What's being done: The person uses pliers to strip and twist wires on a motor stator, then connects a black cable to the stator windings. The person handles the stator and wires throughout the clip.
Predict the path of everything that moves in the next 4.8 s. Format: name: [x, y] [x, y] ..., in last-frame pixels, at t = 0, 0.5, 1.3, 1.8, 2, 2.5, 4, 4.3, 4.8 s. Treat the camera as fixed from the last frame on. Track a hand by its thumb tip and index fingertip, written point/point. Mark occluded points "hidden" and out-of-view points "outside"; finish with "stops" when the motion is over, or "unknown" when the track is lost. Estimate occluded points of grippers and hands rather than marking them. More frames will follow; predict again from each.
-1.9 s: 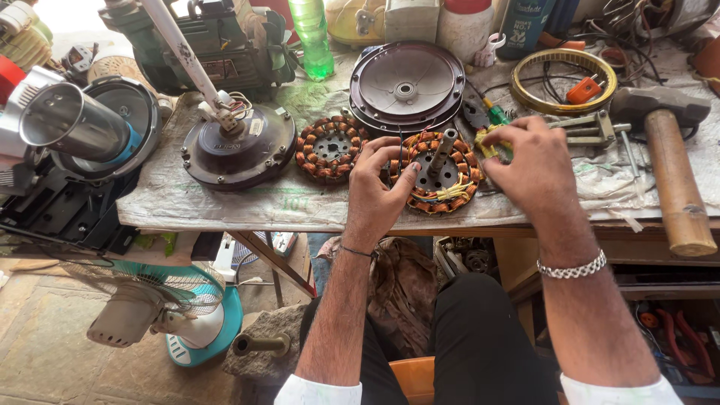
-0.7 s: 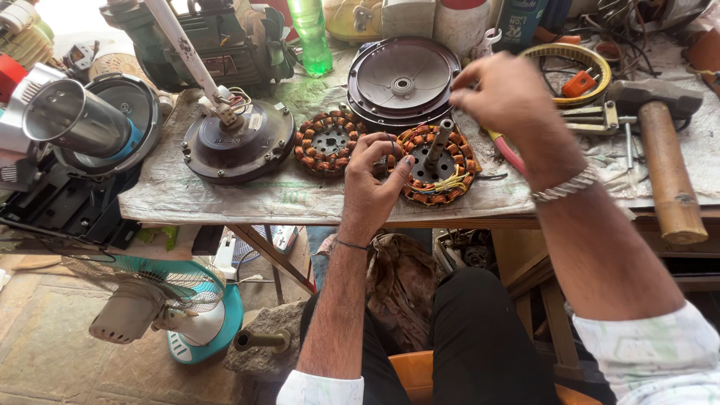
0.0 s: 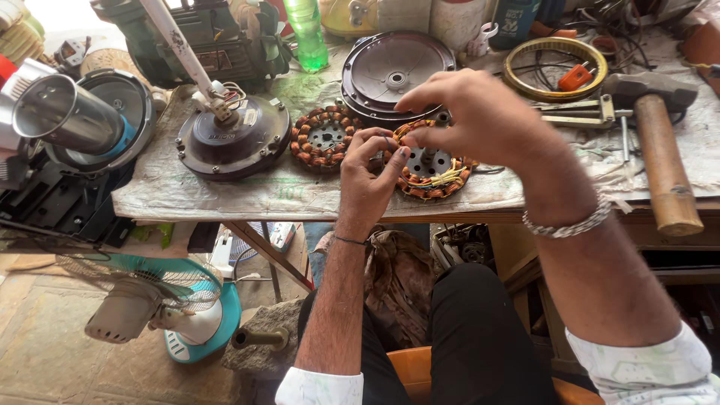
pliers with red and yellow handles: [519, 117] [519, 117] [519, 117] [519, 117] [519, 117] [519, 117] [519, 117] [504, 110] [513, 100]
left hand: [404, 150]/[399, 152] [405, 157]/[403, 129] [411, 159]/[409, 159] [409, 159]/[408, 159] [410, 162]/[408, 161] [409, 158]/[408, 160] [368, 137]/[367, 110] [390, 157]/[377, 120] [424, 199]/[389, 112]
right hand: [408, 143]/[402, 107] [407, 149]/[411, 145] [424, 151]/[436, 173] [425, 165]/[424, 157] [422, 152]/[428, 160] [424, 166]/[424, 155] [477, 181]/[470, 101] [484, 157]/[468, 134] [492, 142]/[485, 129]

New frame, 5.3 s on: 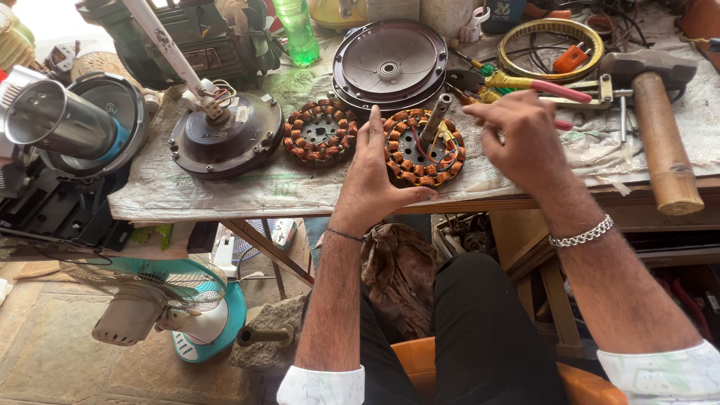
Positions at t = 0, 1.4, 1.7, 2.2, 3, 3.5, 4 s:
yellow metal ring: [550, 49] [550, 49] [550, 49] [550, 49] [527, 45] [512, 70] [512, 70]
black cable with orange plug: [550, 53] [550, 53] [550, 53] [550, 53] [526, 63] [513, 69] [543, 57]
right hand: [483, 124]/[468, 113] [475, 128]/[472, 110] [483, 121]/[487, 100] [558, 14]/[570, 11] [499, 65]/[512, 53] [496, 32]/[493, 36] [555, 68]/[545, 50]

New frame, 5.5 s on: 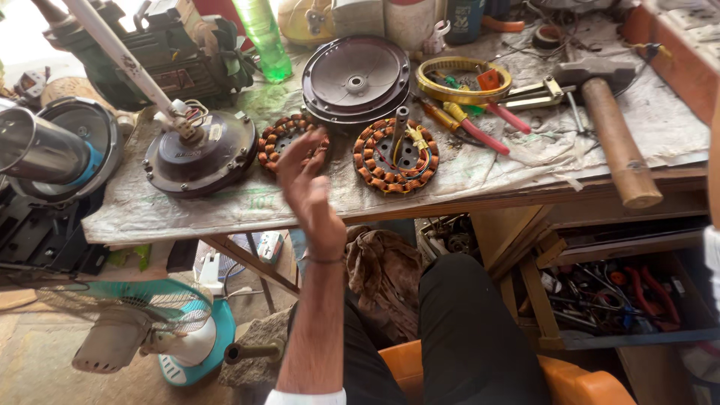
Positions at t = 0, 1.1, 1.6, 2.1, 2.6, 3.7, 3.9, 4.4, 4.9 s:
black cable with orange plug: [540, 70] [488, 109] [479, 137] [475, 346] [416, 299] [407, 289] [413, 289] [417, 271] [376, 261]
hammer with wooden handle: [610, 121] [610, 121] [610, 121] [610, 121] [610, 121] [608, 80] [619, 88] [649, 109] [649, 109]
left hand: [329, 183]/[311, 138] [273, 128]/[312, 146] [220, 145]/[267, 129] [272, 149]/[318, 134] [336, 187]/[384, 177] [397, 310]/[429, 277] [413, 307]/[448, 285] [410, 285]/[439, 261] [366, 248]/[388, 232]
right hand: [559, 9]/outside [610, 15]/[597, 32] [625, 98]/[631, 102] [620, 218]/[627, 212] [588, 187]/[625, 136] [555, 133]/[592, 109] [560, 114]/[607, 103] [586, 78]/[609, 63] [641, 3]/outside

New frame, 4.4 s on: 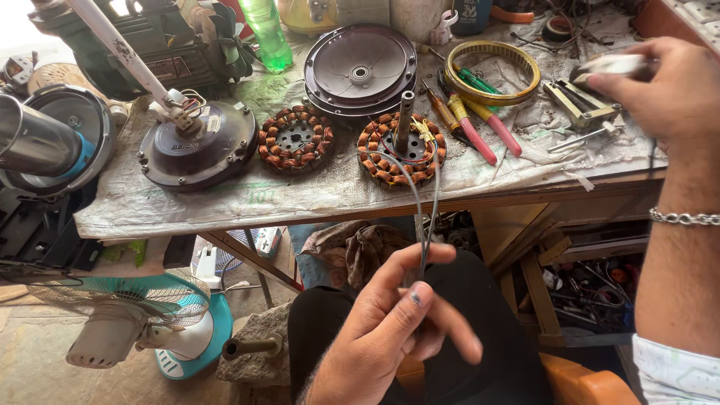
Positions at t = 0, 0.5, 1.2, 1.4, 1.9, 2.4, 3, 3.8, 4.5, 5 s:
black cable with orange plug: [424, 270] [381, 260] [373, 263] [373, 264] [368, 260] [397, 218] [454, 223] [461, 301] [458, 296] [442, 270]
left hand: [420, 286]/[449, 261] [374, 247]/[397, 231] [372, 247]/[391, 234] [374, 249]/[391, 236] [366, 248]/[387, 232] [391, 221]/[410, 197] [451, 233]/[463, 216] [393, 262]/[399, 225] [363, 252]/[364, 216] [349, 232]/[350, 202]
right hand: [601, 73]/[624, 58] outside outside outside outside [652, 5]/outside [474, 219]/[465, 204] [499, 216]/[487, 203] [503, 206]/[499, 186] [473, 181]/[474, 174]

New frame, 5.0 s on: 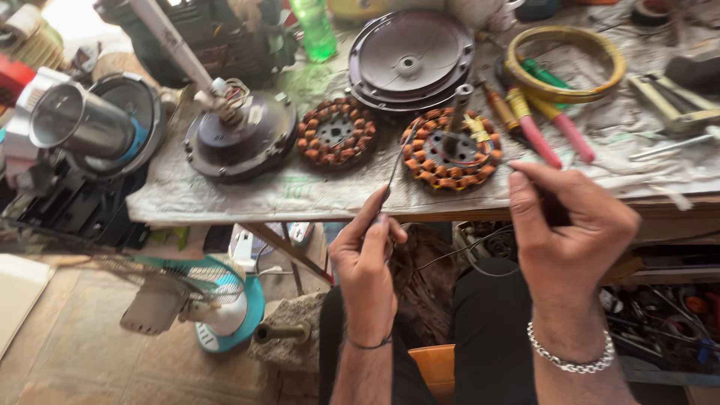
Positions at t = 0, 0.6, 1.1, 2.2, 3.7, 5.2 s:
left hand: [382, 221]/[384, 191] [375, 207]/[377, 180] stops
right hand: [520, 175]/[522, 168] [534, 161]/[536, 157] [521, 159]/[523, 154] [510, 160]/[513, 159] [522, 165]/[523, 162] [552, 154]/[553, 151]

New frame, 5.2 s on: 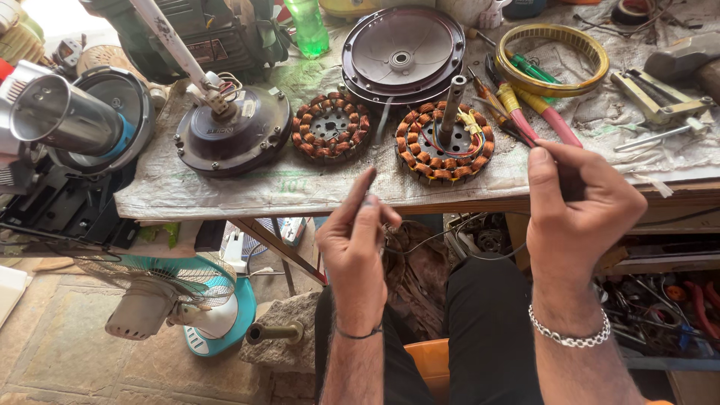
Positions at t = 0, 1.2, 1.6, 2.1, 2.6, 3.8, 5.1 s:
black cable with orange plug: [469, 254] [472, 267] [476, 269] [474, 261] [468, 253] [488, 237] [478, 231]
left hand: [373, 205]/[372, 176] [385, 233]/[383, 215] [377, 234]/[375, 219] [378, 230]/[378, 215] [384, 234]/[380, 216] [391, 129]/[396, 111] [379, 129]/[386, 113]
right hand: [541, 151]/[542, 149] [525, 175]/[533, 167] [531, 173]/[538, 167] [528, 149]/[532, 153] [510, 134]/[513, 138] [540, 128]/[543, 123] [530, 135]/[532, 137]

